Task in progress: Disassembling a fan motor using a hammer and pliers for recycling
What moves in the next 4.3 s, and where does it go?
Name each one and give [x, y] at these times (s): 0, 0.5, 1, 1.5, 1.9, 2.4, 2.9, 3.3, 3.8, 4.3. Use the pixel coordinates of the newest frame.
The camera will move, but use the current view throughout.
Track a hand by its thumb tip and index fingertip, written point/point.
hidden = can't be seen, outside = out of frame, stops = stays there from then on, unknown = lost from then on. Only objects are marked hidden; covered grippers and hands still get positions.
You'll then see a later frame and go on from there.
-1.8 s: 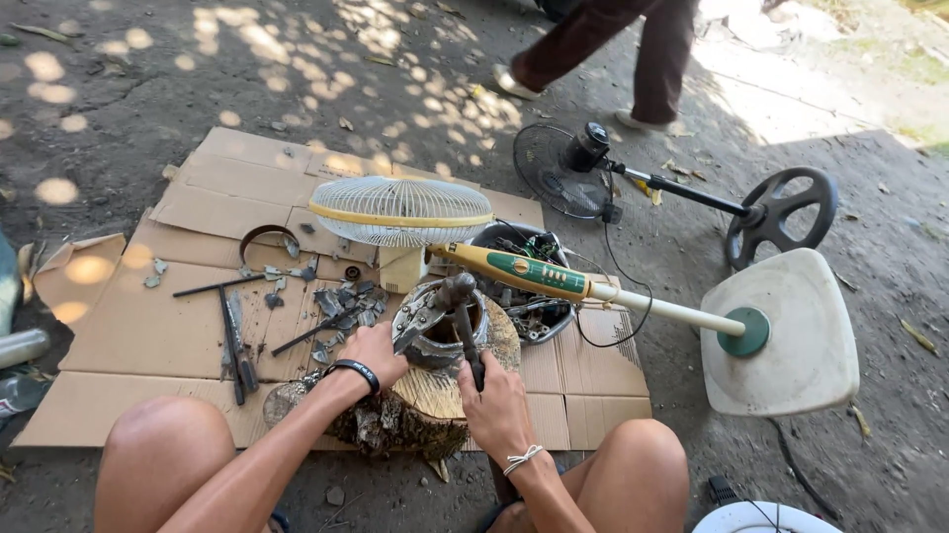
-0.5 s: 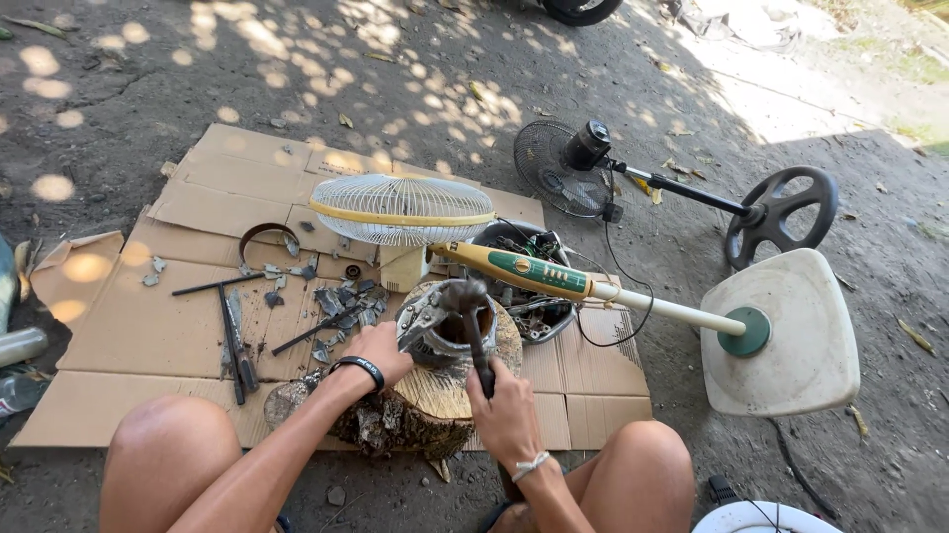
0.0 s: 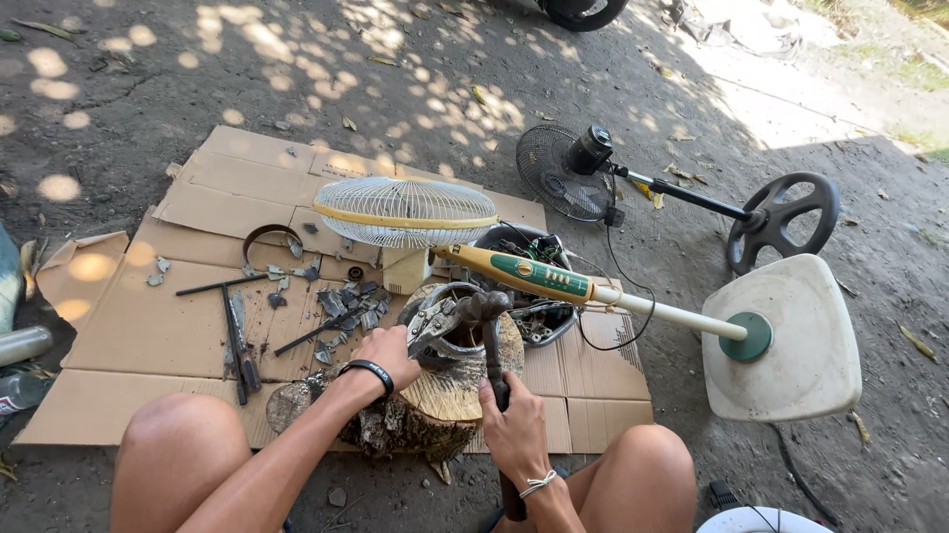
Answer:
ball-peen hammer: [492, 357] [530, 332] [487, 366] [498, 376] [484, 378] stops
silver locking pliers: [426, 330] [427, 332] [429, 341] [432, 342] [419, 343] [400, 323] [415, 325] [421, 330] [418, 320] [399, 319]
left hand: [401, 365]/[399, 357] [401, 366]/[399, 359] [406, 376]/[405, 368] [406, 378]/[405, 382] [392, 375]/[391, 379] [382, 359]/[382, 357] [395, 361]/[400, 355] [397, 365]/[400, 358] [403, 357]/[406, 339] [382, 360]/[386, 345]
right hand: [480, 383]/[485, 389] [501, 353]/[501, 362] [480, 391]/[483, 399] [487, 394]/[488, 406] [475, 398]/[478, 408] [471, 398]/[474, 413] stops

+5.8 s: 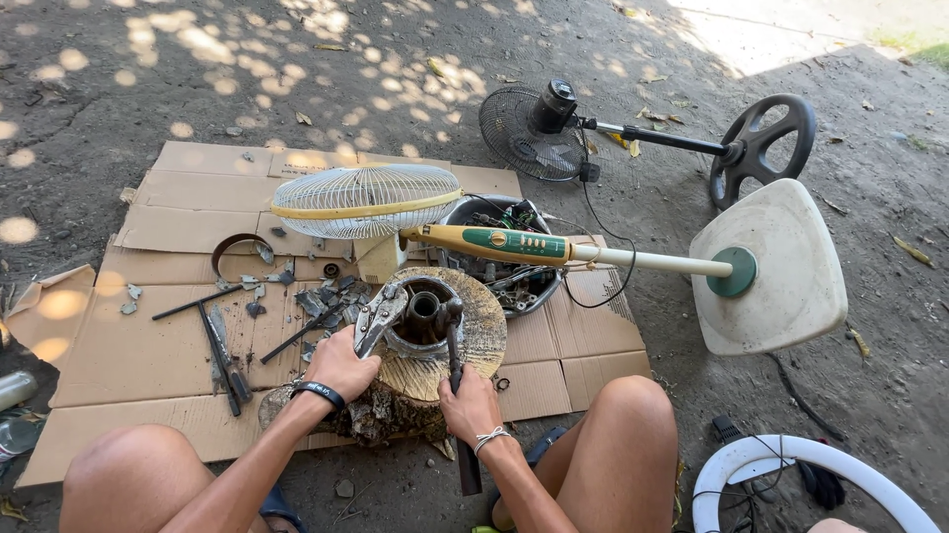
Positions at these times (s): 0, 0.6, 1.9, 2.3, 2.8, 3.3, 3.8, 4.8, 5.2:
silver locking pliers: [377, 318] [382, 320] [387, 330] [393, 326] [386, 326] [396, 312] [374, 306] [371, 305] [398, 316]
left hand: [364, 362]/[365, 358] [363, 363]/[362, 353] [366, 371]/[367, 364] [374, 365]/[371, 356] [363, 365]/[364, 359] [379, 349]/[380, 335] [364, 344]/[368, 332] [373, 344]/[372, 339] [389, 358]/[388, 352]

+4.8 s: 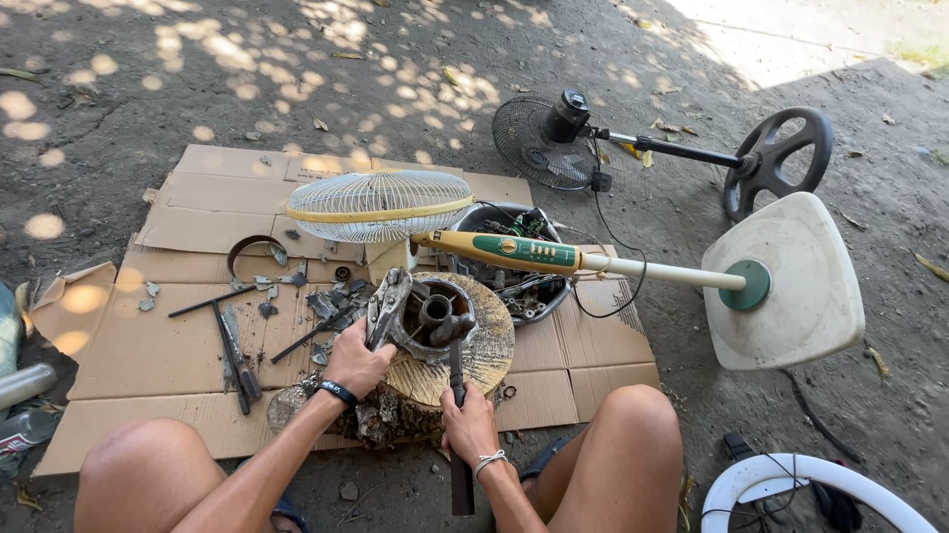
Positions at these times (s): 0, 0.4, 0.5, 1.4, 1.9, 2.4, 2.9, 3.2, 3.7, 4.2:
ball-peen hammer: [457, 376] [456, 378] [455, 377] [461, 374] [459, 380] [504, 367] [478, 354] [469, 363] [513, 335] [479, 364]
silver locking pliers: [384, 309] [410, 321] [407, 320] [430, 320] stops
left hand: [385, 349]/[384, 344] [400, 363]/[399, 356] [403, 360]/[401, 356] [403, 355]/[400, 335] [399, 352]/[396, 338] [404, 352]/[401, 339] stops
right hand: [448, 393]/[448, 403] [449, 394]/[449, 404] [449, 396]/[447, 407] [453, 389]/[470, 378] [450, 395]/[455, 395] [489, 382]/[483, 387] [471, 371]/[473, 374] [465, 389]/[466, 397] [485, 345]/[483, 348] [467, 387]/[469, 397]

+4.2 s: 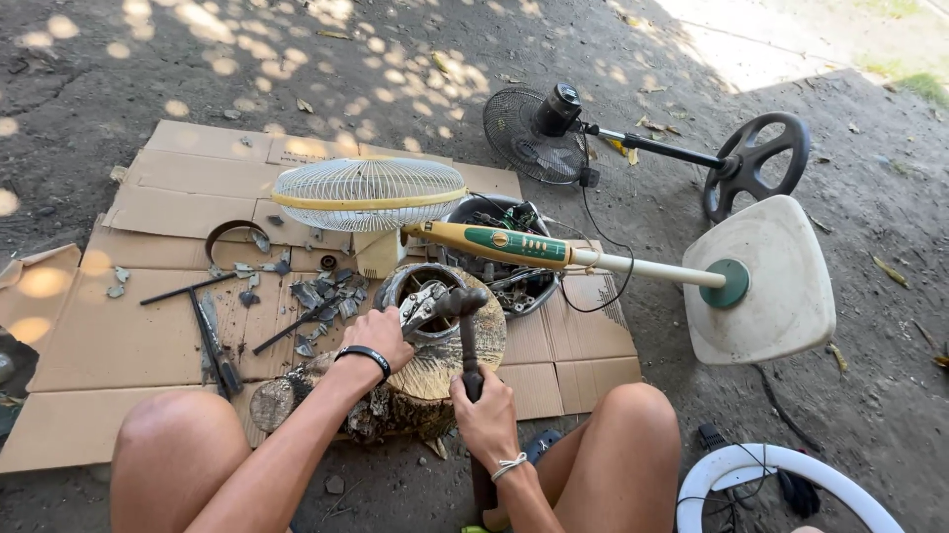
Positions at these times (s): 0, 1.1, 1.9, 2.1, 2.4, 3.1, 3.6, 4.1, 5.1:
ball-peen hammer: [470, 357] [551, 322] [472, 368] [474, 361] [468, 361] [460, 368] [458, 373] [459, 371] [426, 375]
silver locking pliers: [417, 311] [418, 310] [412, 316] [408, 304] [408, 303] [407, 306] [416, 310] [401, 313] [378, 323]
round metal motor housing: [423, 303] [428, 306] [424, 309] [424, 301] [421, 301] [421, 304] [425, 306] [418, 309] [401, 313]
left hand: [395, 345]/[387, 334] [396, 343]/[385, 337] [387, 346]/[382, 341] [383, 339]/[382, 337] [380, 338]/[378, 329] [415, 338]/[400, 337] [411, 344]/[409, 339] [404, 351]/[401, 345] [363, 365]/[362, 360]
right hand: [457, 380]/[459, 390] [511, 348]/[513, 356] [463, 381]/[463, 391] [460, 380]/[462, 390] [455, 381]/[459, 387] [450, 387]/[457, 389] [449, 392]/[449, 402] [449, 387]/[455, 386] [418, 393]/[419, 404]

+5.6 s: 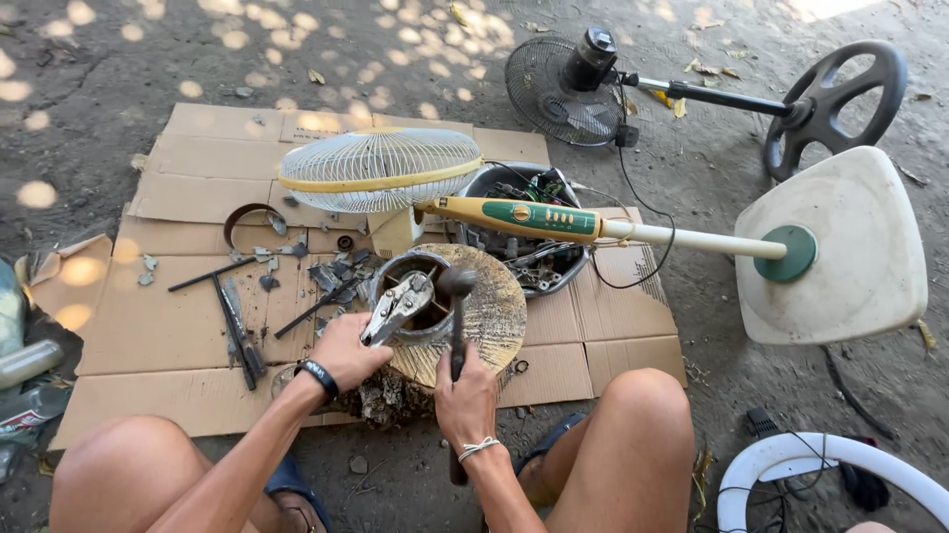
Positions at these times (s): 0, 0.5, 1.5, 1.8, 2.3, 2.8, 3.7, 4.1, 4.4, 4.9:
ball-peen hammer: [457, 342] [451, 339] [472, 331] [474, 338] [473, 356] [471, 354] [473, 351] [474, 355] [468, 332] [451, 319]
silver locking pliers: [396, 308] [342, 266] [369, 286] [375, 288] [358, 293] [360, 304] [364, 301] [348, 302] [357, 304] [366, 302]
left hand: [378, 351]/[378, 347] [345, 316]/[343, 305] [363, 332]/[365, 318] [363, 337]/[349, 294] [346, 342]/[343, 308] [362, 354]/[358, 333] [370, 348]/[362, 341] [350, 344]/[348, 338] [351, 350]/[348, 345] [363, 349]/[359, 345]
right hand: [447, 353]/[445, 358] [440, 356]/[444, 364] [456, 341]/[458, 349] [462, 347]/[462, 354] [464, 370]/[465, 378] [462, 369]/[468, 376] [464, 369]/[470, 369] [468, 366]/[478, 357] [456, 344]/[458, 351] [443, 335]/[445, 342]

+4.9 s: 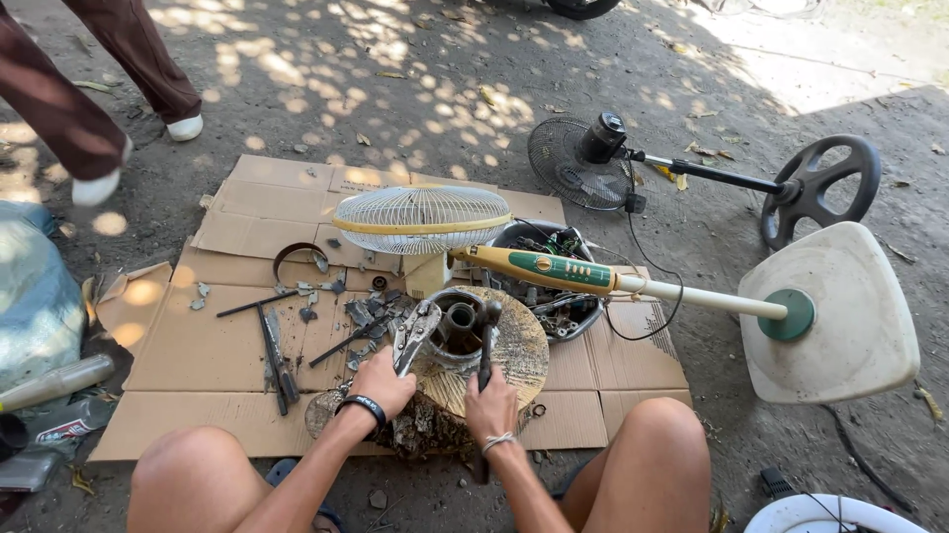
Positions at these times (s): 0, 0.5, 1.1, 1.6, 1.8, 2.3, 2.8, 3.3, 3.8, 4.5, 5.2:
ball-peen hammer: [486, 361] [483, 379] [494, 371] [491, 369] [491, 366] [489, 368] [515, 371] [516, 357] [486, 353] [534, 341] [497, 357]
silver locking pliers: [414, 336] [420, 336] [424, 334] [424, 332] [426, 333] [425, 333] [430, 332] [436, 336] [439, 335] [436, 333] [426, 327]
left hand: [407, 380]/[403, 377] [403, 375]/[396, 368] [401, 375]/[401, 370] [404, 373]/[402, 367] [403, 375]/[401, 367] [409, 373]/[400, 365] [409, 370]/[406, 365] [412, 373]/[407, 365] [410, 372]/[406, 356] stops
right hand: [478, 377]/[478, 383] [468, 393]/[470, 402] [481, 384]/[483, 388] [474, 390]/[477, 385] [472, 388]/[475, 385] [474, 390]/[478, 385] [493, 394]/[498, 388] [485, 387]/[490, 382] [476, 371]/[481, 376] [509, 372]/[509, 375] [482, 376]/[485, 383]

